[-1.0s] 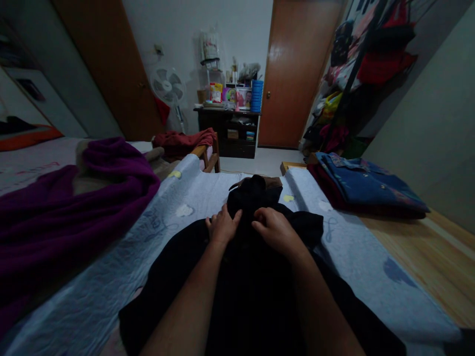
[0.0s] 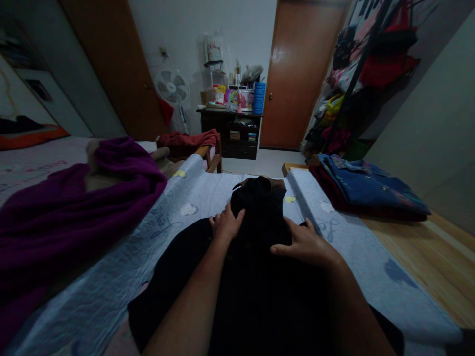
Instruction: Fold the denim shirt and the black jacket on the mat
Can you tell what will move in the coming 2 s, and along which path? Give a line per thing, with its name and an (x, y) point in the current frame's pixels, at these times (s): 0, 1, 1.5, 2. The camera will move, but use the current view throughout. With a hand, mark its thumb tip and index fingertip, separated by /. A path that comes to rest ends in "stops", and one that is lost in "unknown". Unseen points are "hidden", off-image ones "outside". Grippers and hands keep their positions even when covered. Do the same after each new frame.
black jacket: (260, 269) (258, 278) (259, 281) (275, 274)
left hand: (243, 210)/(231, 205) (217, 264)/(213, 219) (216, 253)/(220, 235) (257, 264)/(243, 241)
right hand: (272, 247)/(280, 217) (283, 282)/(286, 230) (289, 259)/(288, 229) (268, 236)/(276, 210)

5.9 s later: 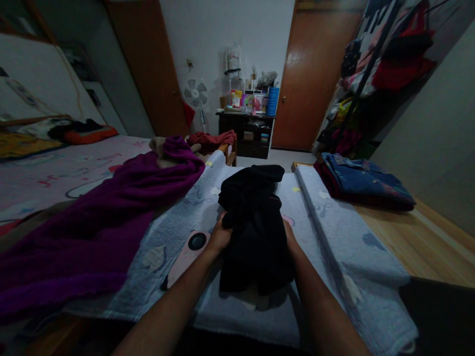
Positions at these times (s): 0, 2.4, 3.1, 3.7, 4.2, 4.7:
black jacket: (255, 227) (260, 228) (262, 229) (262, 221) (267, 223) (263, 222)
left hand: (238, 222)/(234, 213) (227, 180)/(226, 179) (233, 186)/(230, 179) (243, 181)/(242, 169) (258, 208)/(257, 202) (225, 220)/(232, 208)
right hand: (271, 218)/(267, 215) (324, 200)/(327, 192) (307, 186)/(305, 184) (293, 180)/(301, 168) (283, 201)/(282, 199) (296, 234)/(300, 221)

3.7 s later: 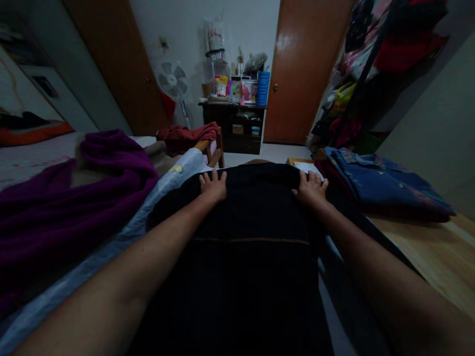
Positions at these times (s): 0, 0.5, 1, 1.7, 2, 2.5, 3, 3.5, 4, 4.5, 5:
black jacket: (252, 249) (259, 253) (251, 266) (246, 279) (251, 274) (260, 281) (264, 269) (266, 276) (267, 276) (268, 280) (265, 283)
left hand: (224, 191)/(224, 175) (246, 234)/(245, 221) (190, 269)/(201, 245) (163, 297)/(181, 262) outside/(266, 343) outside (240, 338)/(253, 331) outside outside outside outside
right hand: (293, 189)/(302, 171) (281, 220)/(279, 215) (304, 286)/(309, 258) (310, 304)/(314, 308) (351, 287)/(343, 283) (382, 332)/(383, 294) outside/(287, 344) outside outside/(290, 354) outside outside

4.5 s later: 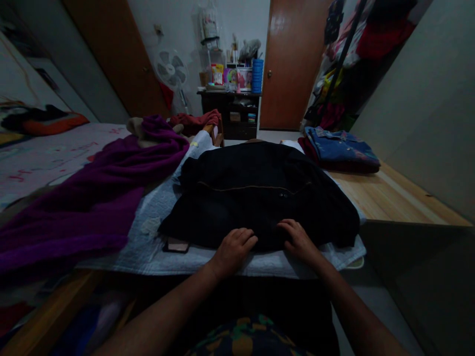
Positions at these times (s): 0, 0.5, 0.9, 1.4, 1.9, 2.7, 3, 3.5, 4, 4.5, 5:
black jacket: (257, 192) (256, 193) (255, 194) (255, 196) (253, 197) (254, 197) (252, 200) (255, 198) (252, 197) (248, 198) (241, 197)
left hand: (248, 247)/(257, 241) (247, 246)/(252, 247) (241, 247)/(251, 244) (242, 253)/(251, 250) (260, 208)/(259, 197) (265, 209)/(262, 193) unknown
right hand: (290, 242)/(277, 228) (307, 235)/(294, 225) (334, 233)/(324, 212) (339, 238)/(323, 224) (335, 194)/(347, 189) (308, 170)/(310, 171) (302, 169)/(310, 164) (313, 169)/(313, 161) (268, 171)/(275, 163) (267, 174)/(274, 170) (247, 178)/(252, 172)

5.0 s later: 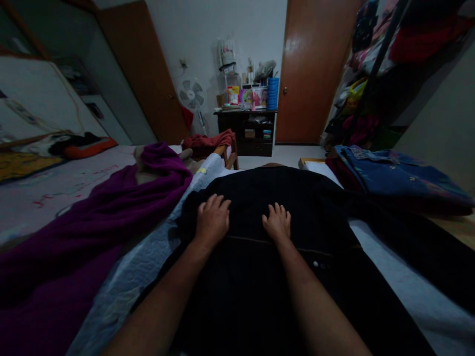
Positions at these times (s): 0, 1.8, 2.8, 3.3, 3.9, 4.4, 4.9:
black jacket: (256, 247) (263, 244) (261, 247) (267, 245) (262, 237) stops
left hand: (228, 214)/(231, 204) (236, 193)/(235, 191) (233, 215)/(230, 207) (268, 201)/(267, 196) (274, 203)/(271, 192) stops
right hand: (264, 216)/(270, 206) (263, 216)/(268, 205) (265, 215)/(272, 204) (279, 212)/(283, 204) (276, 185)/(279, 177) (290, 173)/(292, 168) (294, 175)/(295, 173)

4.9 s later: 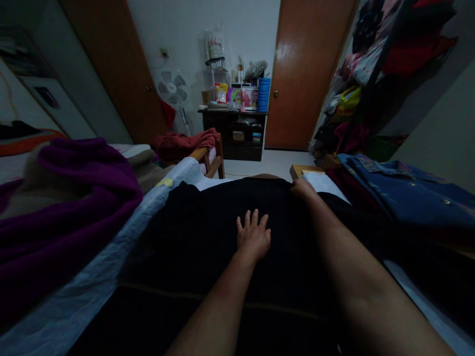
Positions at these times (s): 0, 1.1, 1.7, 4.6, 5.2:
left hand: (270, 231)/(268, 216) (269, 229)/(266, 214) (269, 229)/(260, 212) (231, 186)/(232, 181) (235, 182)/(238, 178)
right hand: (292, 188)/(293, 186) (291, 191)/(291, 189) (288, 188)/(287, 181) (258, 224)/(260, 210) (252, 223)/(258, 209)

